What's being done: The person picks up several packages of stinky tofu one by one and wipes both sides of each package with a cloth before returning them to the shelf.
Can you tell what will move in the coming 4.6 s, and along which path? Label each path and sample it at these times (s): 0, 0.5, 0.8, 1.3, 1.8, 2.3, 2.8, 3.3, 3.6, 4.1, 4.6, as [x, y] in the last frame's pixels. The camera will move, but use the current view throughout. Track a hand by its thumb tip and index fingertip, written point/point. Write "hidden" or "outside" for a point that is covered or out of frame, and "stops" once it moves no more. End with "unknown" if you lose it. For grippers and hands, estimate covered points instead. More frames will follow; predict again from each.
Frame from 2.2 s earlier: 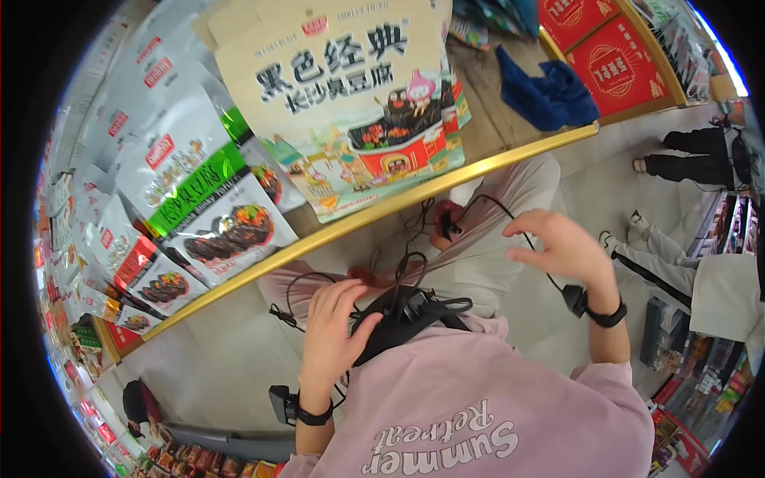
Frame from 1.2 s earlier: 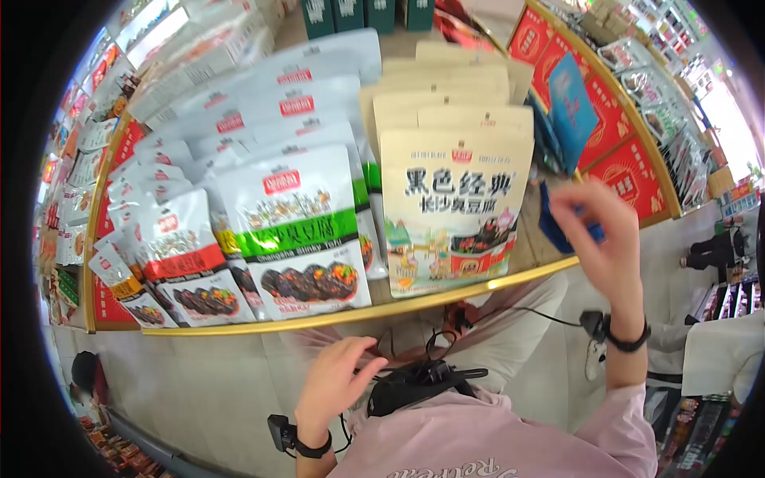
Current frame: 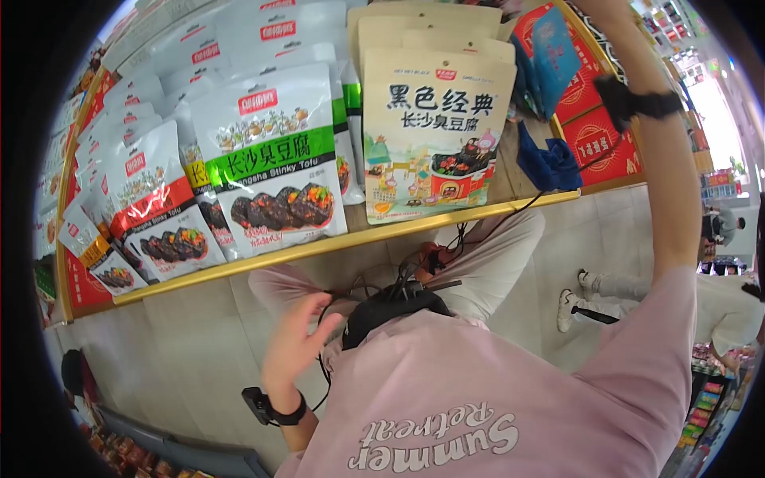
dark blue cloth: [547, 164] [547, 164] [547, 164] [547, 164] [547, 164] [547, 164] [547, 164] [562, 168] [504, 214] [413, 150] [447, 164]
beige stinky tofu pouch: [518, 75] [576, 164] [488, 315] [377, 374] [315, 300] [349, 246] [341, 171] [408, 154] [407, 153] [399, 149] [416, 165]
left hand: [336, 319]/[326, 298] [297, 347]/[293, 339] [322, 344]/[310, 344] [310, 324]/[312, 327] [320, 371]/[347, 336] [354, 336]/[355, 313] [337, 216]/[321, 188] [365, 161]/[373, 153] [357, 161]/[380, 157] [353, 166]/[374, 158] [362, 161]/[383, 156]
right hand: outside [724, 140]/[716, 130] [545, 254]/[549, 257] [412, 350]/[430, 344] [375, 218]/[382, 222] [425, 194]/[428, 184] [532, 193]/[541, 182] [583, 166]/[572, 162] [531, 218]/[516, 193] [378, 139]/[407, 96] [435, 153]/[473, 121]

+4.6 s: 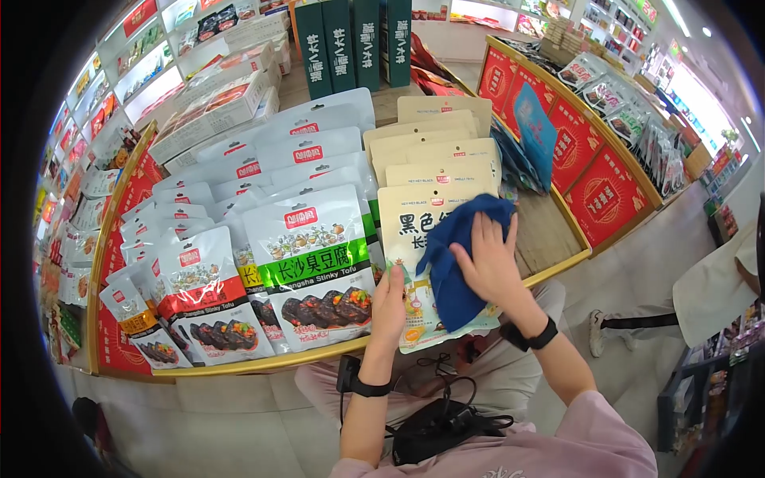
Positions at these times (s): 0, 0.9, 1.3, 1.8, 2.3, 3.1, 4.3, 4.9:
dark blue cloth: [464, 257] [421, 223] [456, 209] [436, 262] [432, 294] [482, 301] [473, 330] [478, 330]
left hand: [393, 265]/[410, 259] [384, 264]/[398, 258] [389, 262]/[404, 256] [382, 261]/[399, 252] [377, 261]/[402, 254] [399, 270]/[403, 259] stops
right hand: [451, 250]/[478, 215] [407, 228]/[398, 192] [440, 209]/[450, 171] [410, 303]/[408, 262] [419, 341]/[410, 309] [469, 314]/[494, 285] [492, 308]/[486, 296] [502, 306]/[492, 304]

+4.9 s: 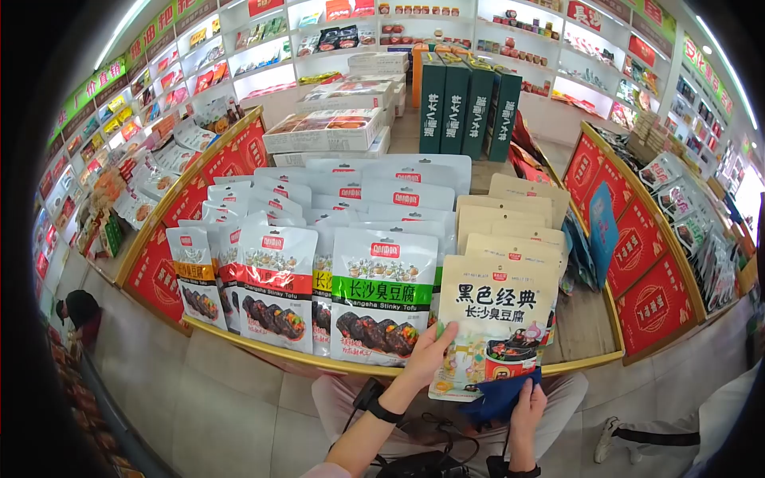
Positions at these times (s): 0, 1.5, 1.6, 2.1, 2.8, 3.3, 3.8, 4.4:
dark blue cloth: [500, 397] [424, 348] [430, 350] [433, 356] [422, 323] [446, 347] [403, 370] [454, 341]
beige stinky tofu pouch: [493, 329] [431, 297] [429, 296] [433, 299] [426, 293] [434, 305] [427, 298] [427, 308]
left hand: [453, 325]/[463, 320] [416, 346]/[428, 325] [432, 347]/[439, 324] [423, 345]/[435, 323] [433, 333]/[433, 308] [448, 357]/[448, 326] [414, 351]/[423, 326] [410, 321]/[440, 307]
right hand: [529, 381]/[520, 377] [419, 371]/[439, 340] [434, 367]/[453, 338] [429, 392]/[443, 352] [432, 325]/[438, 282] [455, 358]/[473, 319] [408, 389]/[396, 346] [457, 345]/[480, 305]

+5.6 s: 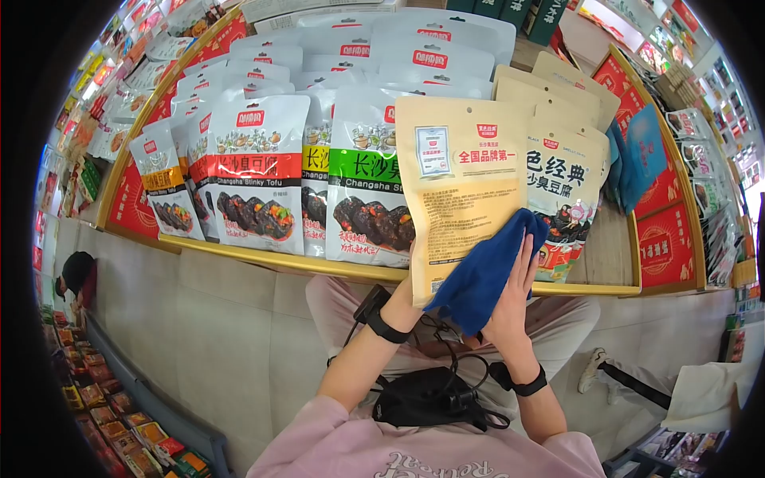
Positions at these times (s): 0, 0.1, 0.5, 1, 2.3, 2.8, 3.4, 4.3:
dark blue cloth: [484, 275] [486, 275] [498, 278] [521, 282] [434, 268] [418, 199] [506, 207] [448, 216]
beige stinky tofu pouch: [464, 197] [466, 195] [466, 188] [443, 219] [446, 184] [463, 190] [458, 191] [454, 213]
left hand: [424, 220]/[473, 218] [430, 221]/[473, 219] [431, 218]/[471, 208] [409, 206]/[468, 200] [418, 204]/[462, 194] [429, 213]/[466, 206] [450, 205]/[479, 201] [441, 221]/[465, 209]
right hand: [464, 289]/[493, 243] [464, 288]/[493, 243] [464, 289]/[501, 242] [463, 292]/[508, 247] [404, 284]/[409, 226] [415, 187]/[429, 131] [526, 204]/[561, 168] [471, 220]/[492, 168]

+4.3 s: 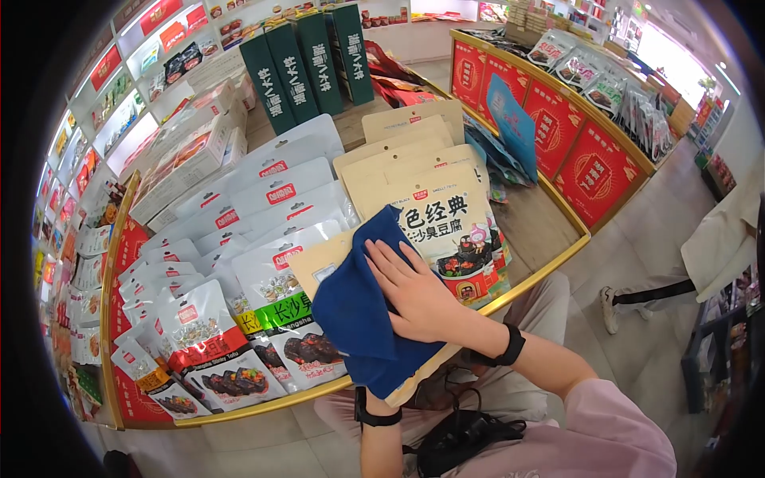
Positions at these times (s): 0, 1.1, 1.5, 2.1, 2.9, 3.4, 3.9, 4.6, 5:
dark blue cloth: [373, 305] [562, 255] [536, 238] stops
beige stinky tofu pouch: [371, 305] [367, 352] [402, 293] [609, 253] [603, 256] [596, 118] [417, 109] [411, 167] [400, 174]
bunch of beige stinky tofu pouches: [436, 227] [436, 227] [436, 227] [432, 244] [432, 241] [450, 247] [458, 256] [451, 263] [446, 254]
left hand: [361, 320]/[380, 294] [353, 390]/[359, 361] [426, 354]/[394, 302] [431, 143]/[396, 119] [459, 149]/[413, 150] [490, 205]/[454, 178] [511, 223]/[476, 199] [511, 230]/[483, 207] [507, 226]/[477, 198]
right hand: [380, 309]/[372, 257] [580, 245]/[565, 234] [507, 392]/[481, 294] [591, 306]/[594, 290] [594, 311]/[594, 295] [612, 199]/[616, 171] [470, 154]/[461, 145] [469, 200]/[467, 186] [458, 189]/[441, 181]

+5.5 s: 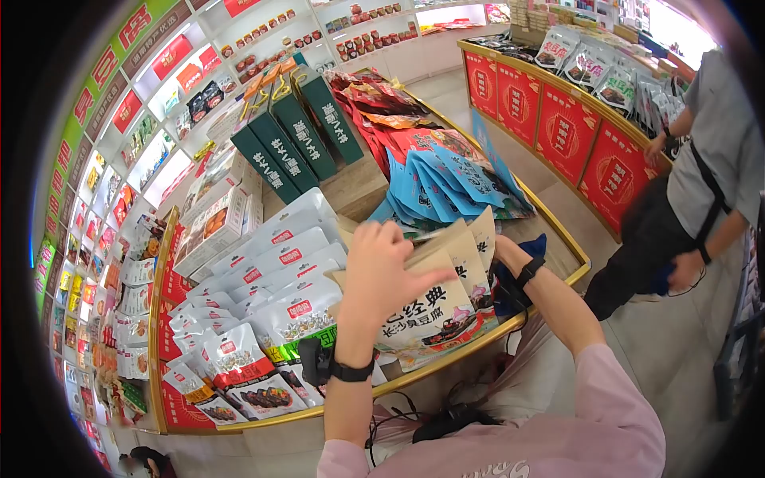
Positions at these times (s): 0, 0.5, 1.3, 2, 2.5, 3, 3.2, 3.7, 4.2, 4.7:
bunch of beige stinky tofu pouches: [424, 299] [424, 301] [424, 310] [427, 299] [428, 296] [415, 264] [422, 273] [418, 296] stops
beige stinky tofu pouch: hidden hidden hidden hidden hidden hidden hidden [398, 223] [398, 219] [423, 172]
bunch of blue snack pouches: [448, 189] [448, 189] [461, 176] [460, 187] stops
left hand: [449, 277]/[405, 258] [457, 298]/[415, 284] [454, 293]/[412, 285] [441, 274]/[410, 276] [440, 262]/[416, 270] [421, 222]/[392, 216] [416, 254]/[385, 215] [409, 293]/[401, 269] [409, 298]/[407, 279] [411, 261]/[393, 236]
right hand: [444, 228]/[422, 239] [425, 249]/[412, 253] [430, 214]/[425, 181] [486, 267]/[470, 247] [465, 327]/[478, 262] [451, 288]/[458, 227] [458, 288]/[461, 235] [499, 201]/[460, 216] [431, 200]/[441, 178] [479, 116]/[482, 105]

